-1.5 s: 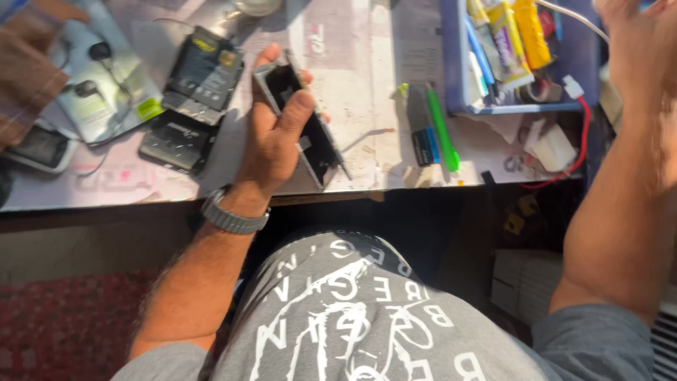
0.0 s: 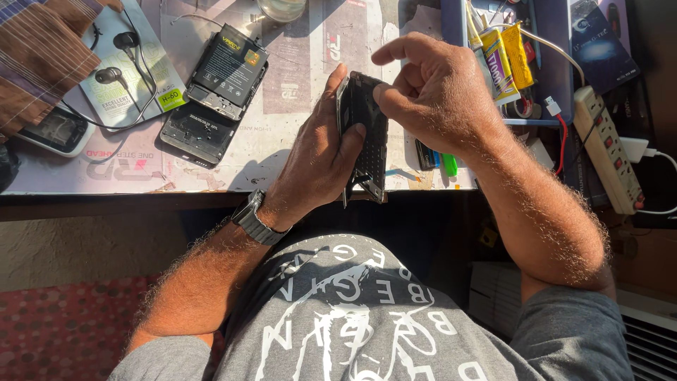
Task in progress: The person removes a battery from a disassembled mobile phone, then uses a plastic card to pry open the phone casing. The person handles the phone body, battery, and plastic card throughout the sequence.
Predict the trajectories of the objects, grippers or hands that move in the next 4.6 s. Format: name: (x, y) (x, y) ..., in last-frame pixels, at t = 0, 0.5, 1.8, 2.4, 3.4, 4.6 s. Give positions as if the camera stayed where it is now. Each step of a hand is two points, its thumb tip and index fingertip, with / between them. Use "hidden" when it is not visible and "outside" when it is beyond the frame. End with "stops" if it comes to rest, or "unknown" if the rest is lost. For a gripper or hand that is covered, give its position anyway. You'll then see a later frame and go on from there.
partly opened phone body with display panel: (363, 135) (341, 121) (354, 113) (356, 116) (360, 112) (336, 110)
left hand: (357, 127)/(336, 65) (339, 108)/(321, 54) (341, 108)/(336, 61) (346, 100)/(347, 79) (357, 102)/(359, 81) (322, 86)/(330, 73)
right hand: (385, 95)/(382, 69) (357, 149)/(362, 92) (388, 115)/(393, 120) (388, 117)/(395, 122) (378, 155)/(384, 98) (343, 102)/(358, 71)

